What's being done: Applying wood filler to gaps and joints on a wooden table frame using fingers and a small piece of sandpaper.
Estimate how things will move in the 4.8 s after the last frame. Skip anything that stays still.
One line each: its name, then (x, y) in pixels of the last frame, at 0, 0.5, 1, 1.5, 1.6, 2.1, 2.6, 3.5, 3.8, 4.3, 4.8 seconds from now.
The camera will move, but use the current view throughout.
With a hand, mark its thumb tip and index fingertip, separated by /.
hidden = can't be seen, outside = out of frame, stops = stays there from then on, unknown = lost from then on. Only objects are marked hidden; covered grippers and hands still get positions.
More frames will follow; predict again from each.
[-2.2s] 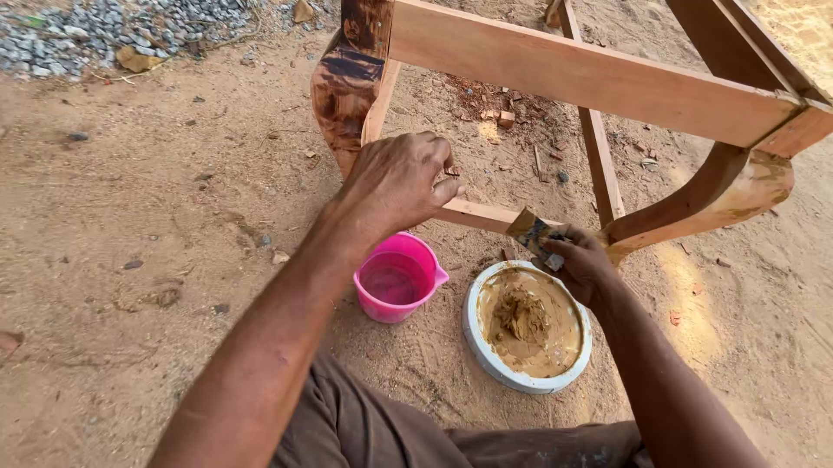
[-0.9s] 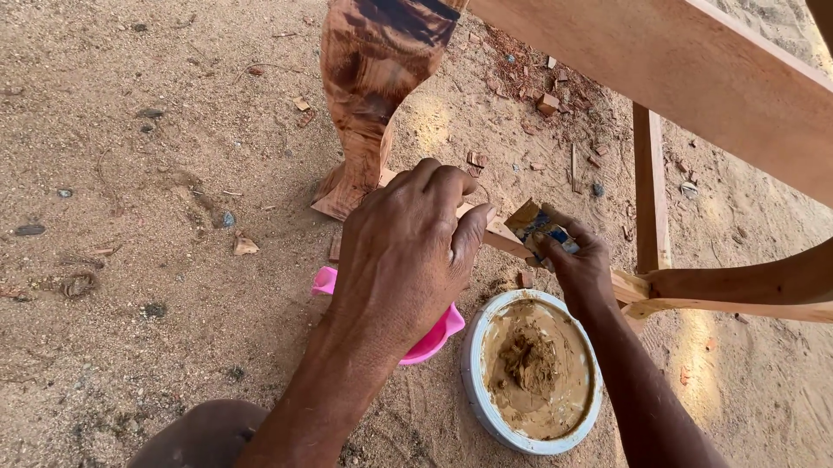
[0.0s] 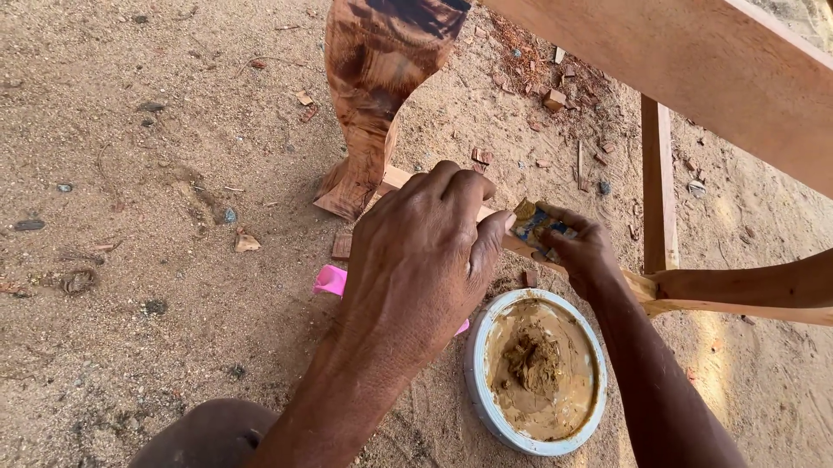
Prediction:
small filler-stained scraper card with blue print: (539, 229) (539, 225) (541, 232) (543, 232) (537, 236) (524, 238) (523, 230) (538, 211) (542, 205) hidden hidden
left hand: (506, 219)/(482, 198) (499, 223)/(474, 204) (499, 225)/(470, 203) (494, 228)/(469, 199) (495, 226)/(471, 207) (501, 226)/(472, 197) (488, 221)/(463, 198) (492, 210)/(462, 187) (484, 208)/(455, 183) (479, 211)/(455, 190) (477, 207)/(453, 192)
right hand: (541, 236)/(540, 211) (543, 241)/(541, 217) (541, 249)/(543, 226) (544, 249)/(546, 231) (540, 255)/(539, 234) (523, 259)/(513, 241) (535, 236)/(513, 238) (524, 224)/(528, 228) (538, 213)/(541, 223) (531, 230)/(521, 238) (527, 241)/(527, 236)

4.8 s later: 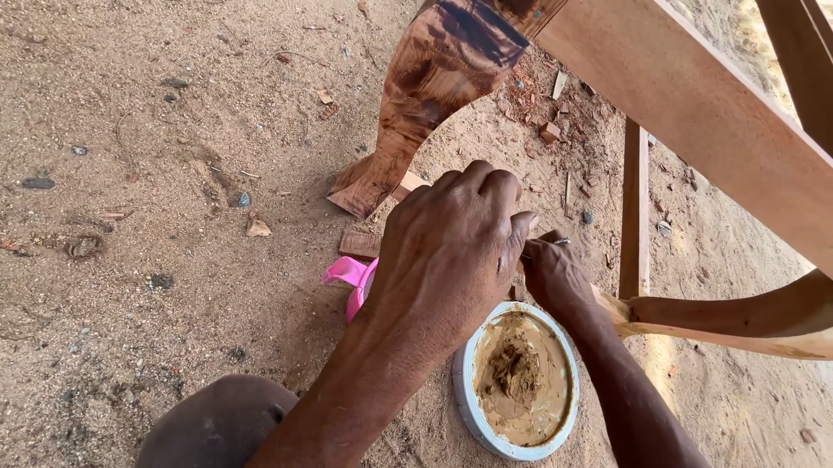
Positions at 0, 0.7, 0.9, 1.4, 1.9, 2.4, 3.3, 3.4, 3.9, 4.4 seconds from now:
small filler-stained scraper card with blue print: hidden hidden hidden (540, 231) (533, 280) hidden hidden hidden (536, 287) (530, 289)
left hand: (527, 219)/(504, 203) (522, 211)/(504, 184) (521, 211)/(497, 192) (524, 208)/(501, 184) (530, 222)/(505, 205) (527, 211)/(504, 191) (514, 212)/(497, 173) (514, 204)/(492, 174) (471, 240)/(465, 217) (401, 259)/(400, 261)
right hand: (530, 258)/(529, 254) (503, 233)/(512, 225) (507, 214)/(515, 215) (529, 250)/(532, 255) (543, 284)/(540, 279) (544, 269)/(524, 257) (550, 276)/(500, 254) (538, 287)/(511, 260) (542, 296)/(535, 294) (543, 294)/(534, 296)

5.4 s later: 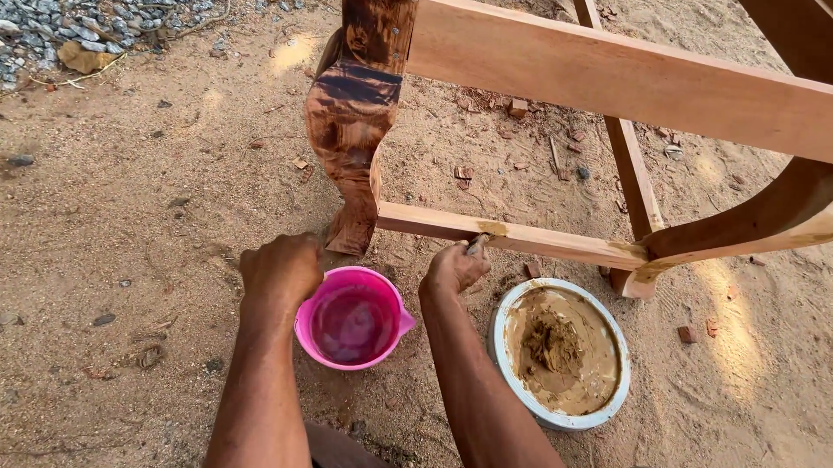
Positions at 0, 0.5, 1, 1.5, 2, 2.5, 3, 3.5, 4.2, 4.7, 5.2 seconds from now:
small filler-stained scraper card with blue print: (476, 246) (475, 243) (500, 272) (475, 254) (506, 267) (466, 258) (501, 257) (462, 263) (461, 250) (461, 248) (477, 255)
left hand: (317, 286)/(319, 269) (341, 248)/(326, 238) (380, 252)/(365, 247) (405, 232)/(384, 221) (407, 237)/(387, 228) (405, 239)/(383, 229) (414, 242)/(391, 233) (403, 245)/(383, 232) (405, 247)/(386, 232) (411, 251)/(390, 234) (413, 252)/(391, 236)
right hand: (462, 242)/(472, 239) (458, 252)/(462, 235) (489, 286)/(507, 266) (468, 255)/(478, 238) (491, 276)/(502, 262) (464, 273)/(471, 252) (494, 259)/(501, 244) (453, 277)/(467, 258) (454, 262)/(461, 240) (449, 256)/(456, 240) (467, 262)/(475, 242)

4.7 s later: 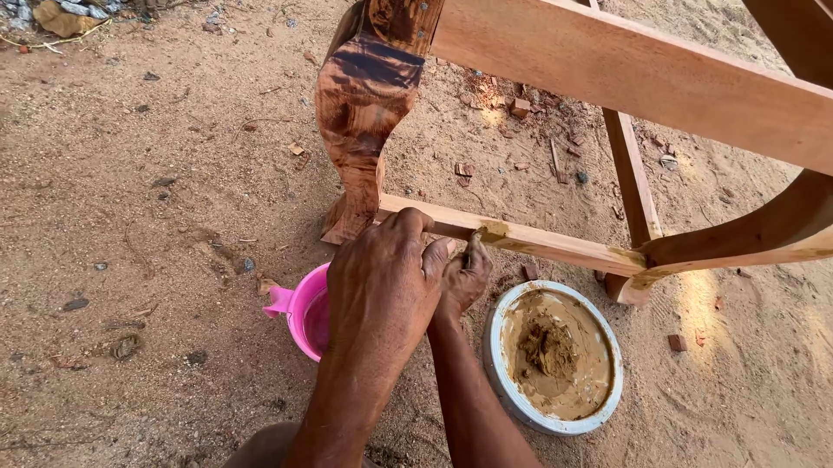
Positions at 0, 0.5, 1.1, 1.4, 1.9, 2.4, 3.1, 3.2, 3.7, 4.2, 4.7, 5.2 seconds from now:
small filler-stained scraper card with blue print: (471, 247) (488, 254) (481, 247) (469, 247) (468, 252) (491, 258) (483, 226) (481, 238) (519, 216) (507, 230) (478, 219) (507, 229)
right hand: (459, 254)/(467, 239) (477, 261)/(486, 241) (462, 246)/(486, 244) (451, 248)/(465, 245) (449, 255)/(464, 240) (480, 267)/(493, 246) (490, 238)/(477, 227) (491, 244)/(475, 235) (532, 212)/(509, 224) (526, 218)/(499, 239) (491, 206)/(468, 225) (532, 216)/(504, 235)

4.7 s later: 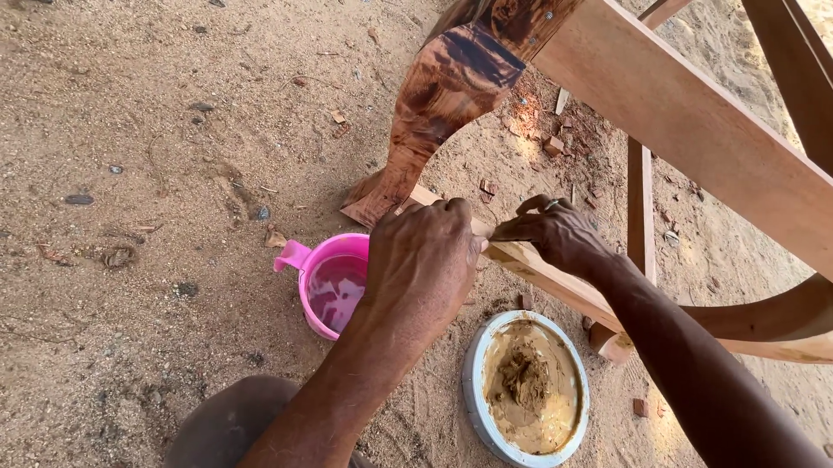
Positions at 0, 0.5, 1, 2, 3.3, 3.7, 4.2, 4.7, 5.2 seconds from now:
small filler-stained scraper card with blue print: (502, 238) (526, 256) (525, 260) (527, 250) hidden hidden hidden (522, 299) (514, 272)
left hand: (472, 244)/(455, 226) (478, 241)/(458, 219) (475, 238)/(461, 222) (472, 235)/(462, 228) (485, 226)/(465, 214) (478, 229)/(461, 216) (479, 228)/(463, 207) (496, 229)/(473, 210) (480, 243)/(466, 222)
right hand: (519, 230)/(492, 241) (553, 249)/(522, 260) (540, 259)/(522, 263) (537, 279)/(515, 252) (513, 292)/(484, 262) (520, 297)/(510, 278) (530, 295)/(517, 283) (524, 299)/(519, 282) (457, 280)/(447, 273)

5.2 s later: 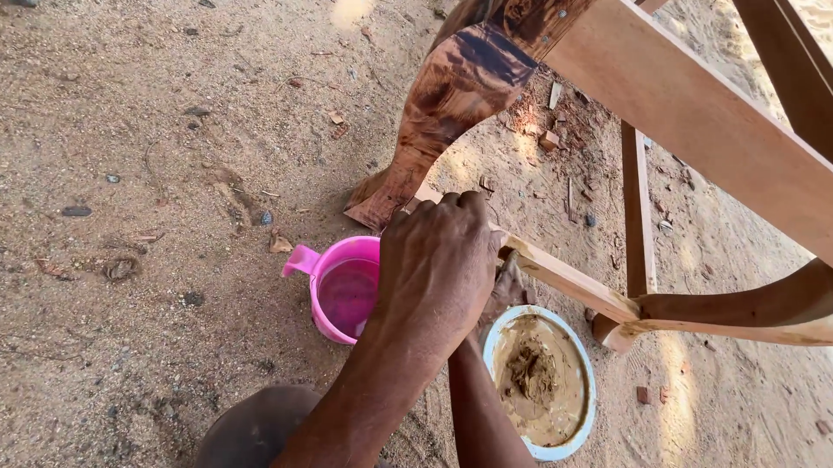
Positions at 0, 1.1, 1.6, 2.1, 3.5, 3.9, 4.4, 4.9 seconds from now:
small filler-stained scraper card with blue print: (509, 265) (552, 268) (521, 230) (577, 311) (503, 289) (529, 284) (525, 293) (503, 278)
left hand: (480, 237)/(465, 216) (499, 233)/(474, 208) (469, 135)/(450, 131) (508, 171)/(489, 166) (557, 197)/(540, 188) (563, 207)/(545, 196) (559, 209)/(542, 198) (571, 211)/(553, 200)
right hand: (453, 275)/(443, 269) (556, 277)/(553, 286) (502, 244)/(512, 254) (583, 313)/(571, 310) (496, 290)/(497, 283) (521, 283)/(533, 271) (518, 294)/(526, 280) (494, 283)/(503, 267)

